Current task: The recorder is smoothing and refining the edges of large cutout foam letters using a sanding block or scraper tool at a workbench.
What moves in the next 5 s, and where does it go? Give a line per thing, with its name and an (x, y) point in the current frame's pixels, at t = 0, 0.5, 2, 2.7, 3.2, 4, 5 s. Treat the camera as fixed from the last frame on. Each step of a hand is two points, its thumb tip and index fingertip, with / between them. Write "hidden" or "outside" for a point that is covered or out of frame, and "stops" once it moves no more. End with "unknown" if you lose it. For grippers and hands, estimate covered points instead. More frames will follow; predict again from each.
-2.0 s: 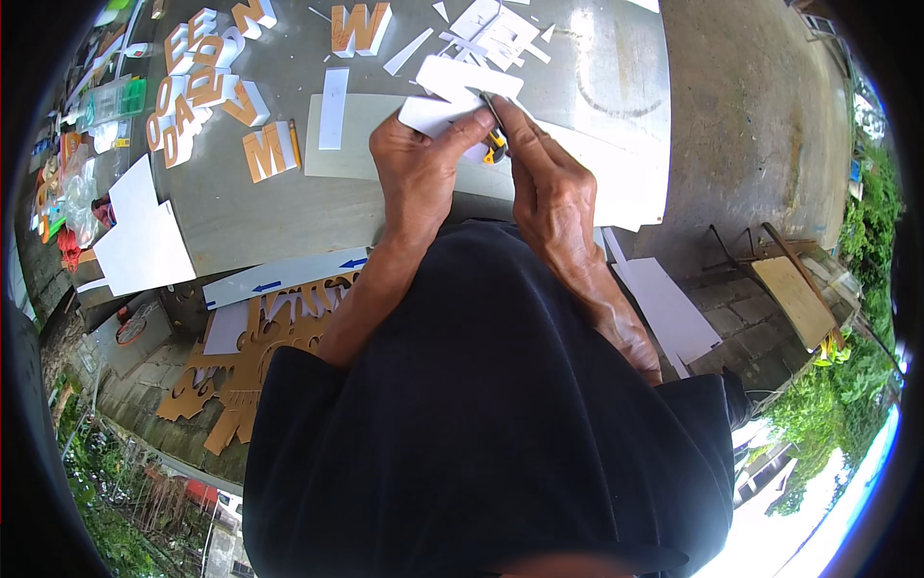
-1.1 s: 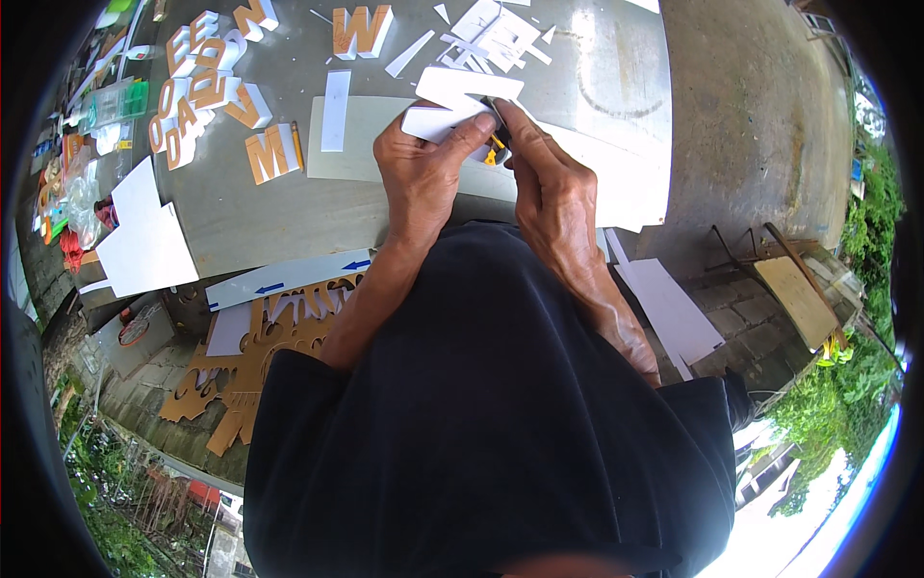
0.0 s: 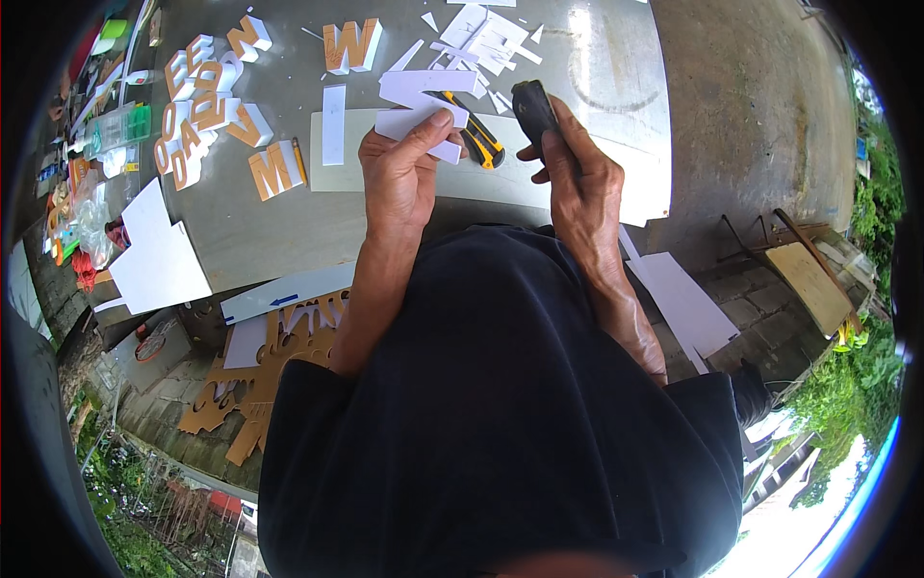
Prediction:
white foam letter M cutout: (423, 107) (427, 107) (452, 111) (475, 150) (454, 110) stops
dark folded sandpaper: (537, 120) (498, 123) (529, 103) (509, 181) (502, 141) (503, 146) (497, 140)
left hand: (439, 117)/(435, 102) (449, 117)/(437, 92) (471, 128)/(463, 107) (468, 173)/(455, 128) (448, 115)/(447, 99) (455, 118)/(449, 101) (477, 126)/(467, 110)
right hand: (544, 142)/(542, 104) (509, 142)/(502, 111) (511, 114)/(508, 100) (500, 156)/(479, 158) (511, 159)/(508, 132) (523, 169)/(508, 136) (508, 163)/(504, 127)

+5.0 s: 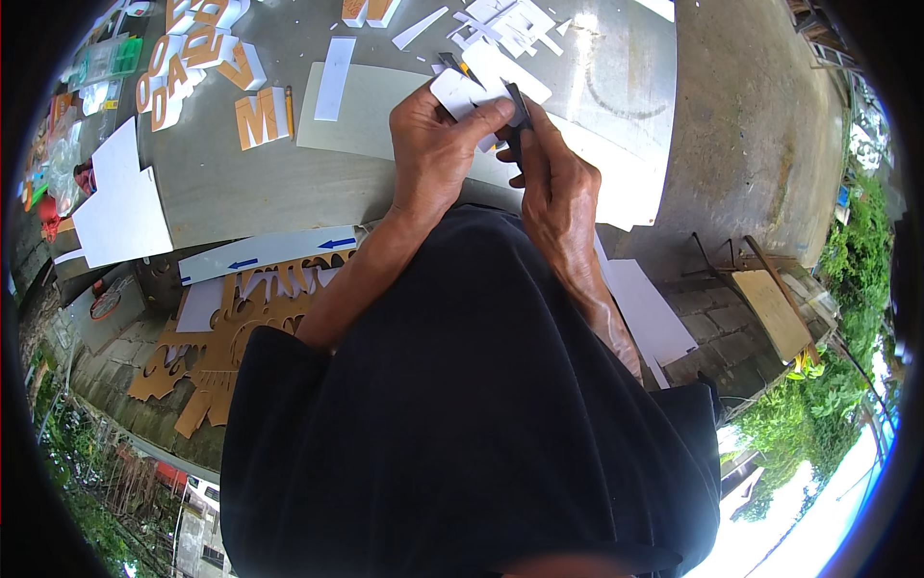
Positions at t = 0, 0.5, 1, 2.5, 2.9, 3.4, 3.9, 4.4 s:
white foam letter M cutout: (484, 82) (476, 71) (473, 74) (458, 72) (454, 80) (449, 80) (444, 76) (429, 75)
dark folded sandpaper: (515, 118) (510, 120) (505, 120) (497, 100) (501, 103) (494, 100) (491, 126) (511, 126)
left hand: (501, 100)/(492, 83) (493, 91)/(486, 74) (490, 93)/(483, 76) (482, 93)/(473, 69) (473, 90)/(470, 70) (477, 89)/(468, 74) (474, 85)/(466, 71) (454, 83)/(446, 66)
right hand: (523, 144)/(525, 107) (518, 145)/(522, 108) (515, 146)/(520, 105) (508, 129)/(510, 87) (513, 115)/(504, 86) (501, 135)/(508, 92) (503, 136)/(506, 91) (525, 152)/(519, 105)

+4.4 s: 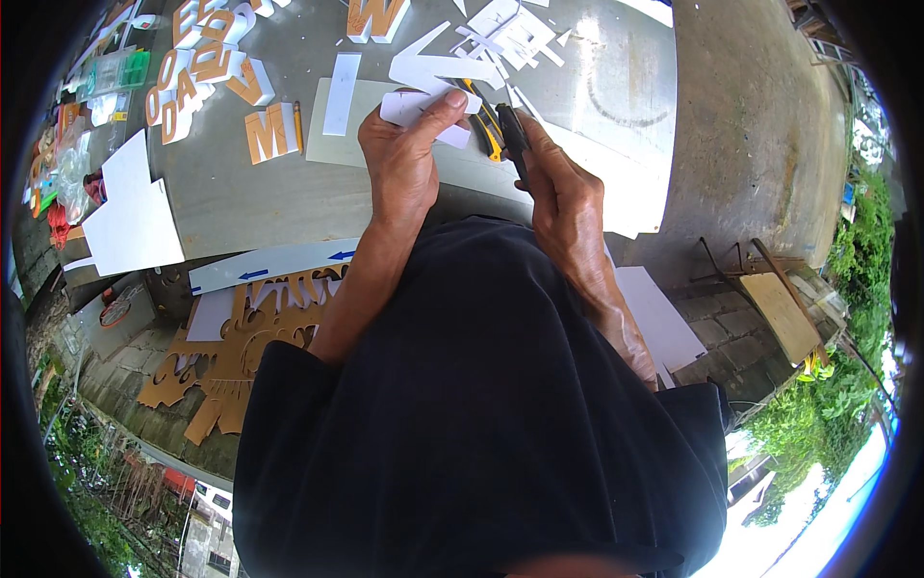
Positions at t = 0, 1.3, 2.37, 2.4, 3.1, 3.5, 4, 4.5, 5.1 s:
white foam letter M cutout: (433, 92) (443, 91) (457, 106) (458, 106) (455, 85) (477, 81) (493, 89) (485, 80) (478, 71)
dark folded sandpaper: (514, 140) (503, 149) (498, 157) (499, 156) (514, 166) (509, 145) (505, 140) (500, 125) (504, 128)
left hand: (458, 99)/(449, 83) (463, 102)/(460, 88) (484, 113)/(478, 99) (484, 112)/(478, 99) (459, 97)/(468, 89) (480, 117)/(478, 104) (485, 122)/(485, 117) (482, 109)/(482, 107) (475, 104)/(476, 101)
right hand: (529, 165)/(522, 120) (521, 170)/(515, 127) (515, 162)/(515, 118) (514, 161)/(515, 117) (530, 144)/(511, 121) (518, 156)/(510, 127) (511, 157)/(506, 126) (505, 146)/(504, 110) (506, 153)/(507, 114)

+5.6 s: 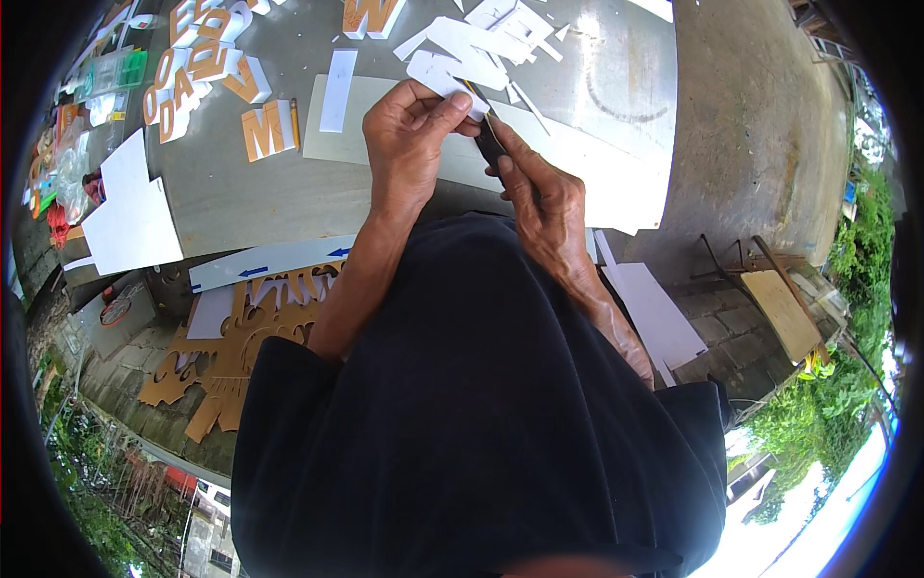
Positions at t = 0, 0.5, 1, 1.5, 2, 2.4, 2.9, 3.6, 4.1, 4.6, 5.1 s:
white foam letter M cutout: (462, 62) (475, 65) (472, 63) (494, 76) (512, 84) (442, 57) (422, 64) (414, 53) (432, 49) (458, 49) (460, 51)
dark folded sandpaper: (489, 143) (499, 118) (495, 139) (550, 124) (554, 136) (563, 119) (573, 131) (567, 118) (574, 120) (549, 135) (503, 119)
left hand: (466, 97)/(464, 94) (472, 98)/(472, 90) (464, 97)/(468, 92) (464, 107)/(486, 100) (481, 115)/(489, 110) (410, 86)/(414, 64) (390, 97)/(391, 67) (413, 90)/(406, 73) (431, 87)/(427, 72) (464, 92)/(459, 75) (472, 97)/(471, 74)
right hand: (504, 158)/(501, 120) (506, 145)/(503, 106) (515, 152)/(514, 116) (529, 124)/(533, 88) (531, 130)/(534, 100) (539, 139)/(555, 109) (485, 135)/(495, 110) (556, 130)/(582, 101) (560, 120)/(585, 100) (544, 124)/(552, 101) (512, 134)/(505, 84)

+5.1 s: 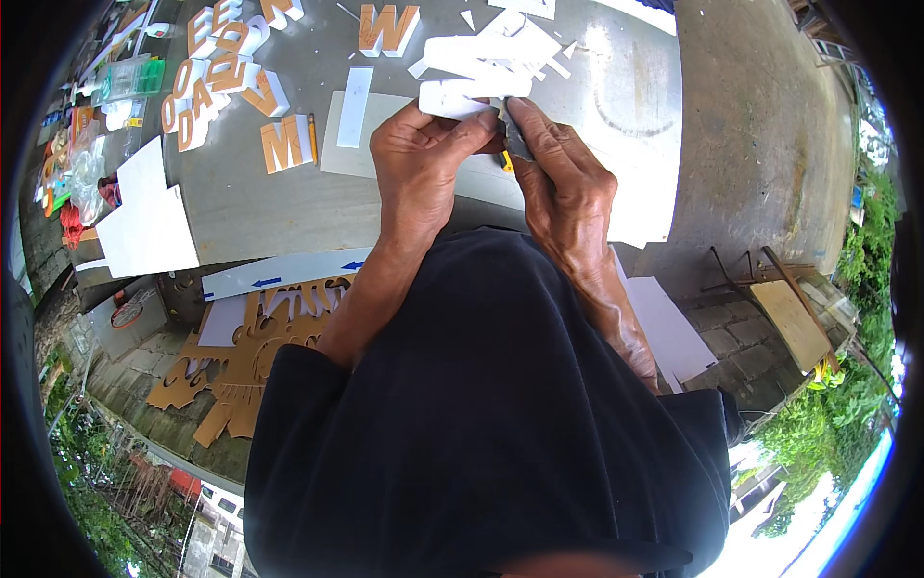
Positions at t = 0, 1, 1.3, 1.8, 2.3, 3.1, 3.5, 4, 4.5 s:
white foam letter M cutout: (474, 72) (452, 88) (445, 79) (445, 78) (470, 89) (469, 111) (464, 110) (482, 97) (497, 94)
dark folded sandpaper: (514, 137) (510, 148) (500, 157) (517, 163) (509, 163) (551, 153) (567, 132) (550, 117) (550, 124)
left hand: (485, 116)/(484, 94) (466, 126)/(462, 106) (467, 118)/(463, 99) (464, 116)/(461, 95) (483, 133)/(478, 112) (495, 139)/(490, 117) (496, 128)/(496, 110) (520, 118)/(511, 93) (537, 110)/(528, 86)
right hand: (523, 151)/(515, 103) (532, 165)/(519, 115) (513, 172)/(508, 120) (532, 176)/(527, 122) (522, 172)/(514, 123) (533, 134)/(534, 103) (575, 110)/(563, 87) (549, 125)/(563, 79) (556, 132)/(583, 80)

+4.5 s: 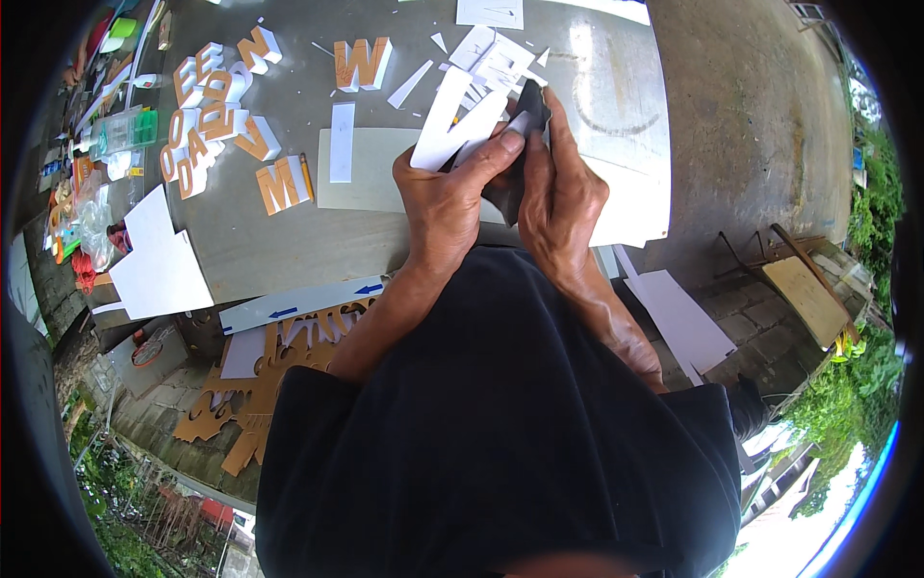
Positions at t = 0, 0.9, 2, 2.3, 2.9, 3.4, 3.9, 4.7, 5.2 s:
white foam letter M cutout: (465, 121) (433, 115) (457, 122) (437, 116) (425, 109) (426, 110) (423, 103) (434, 113) (446, 119)
dark folded sandpaper: (520, 144) (512, 146) (528, 172) (536, 173) (512, 141) (483, 149) (483, 131) (519, 165) (547, 160)
left hand: (506, 132)/(495, 108) (470, 127)/(466, 110) (492, 146)/(485, 117) (480, 144)/(474, 119) (462, 122)/(451, 104) (463, 116)/(454, 99) (452, 116)/(446, 102) (462, 131)/(465, 121) (473, 140)/(475, 131)
right hand: (530, 149)/(549, 93) (532, 160)/(537, 97) (550, 188)/(527, 129) (554, 191)/(541, 130) (531, 149)/(534, 95) (506, 158)/(513, 92) (511, 148)/(511, 84) (511, 142)/(522, 138) (528, 130)/(529, 141)

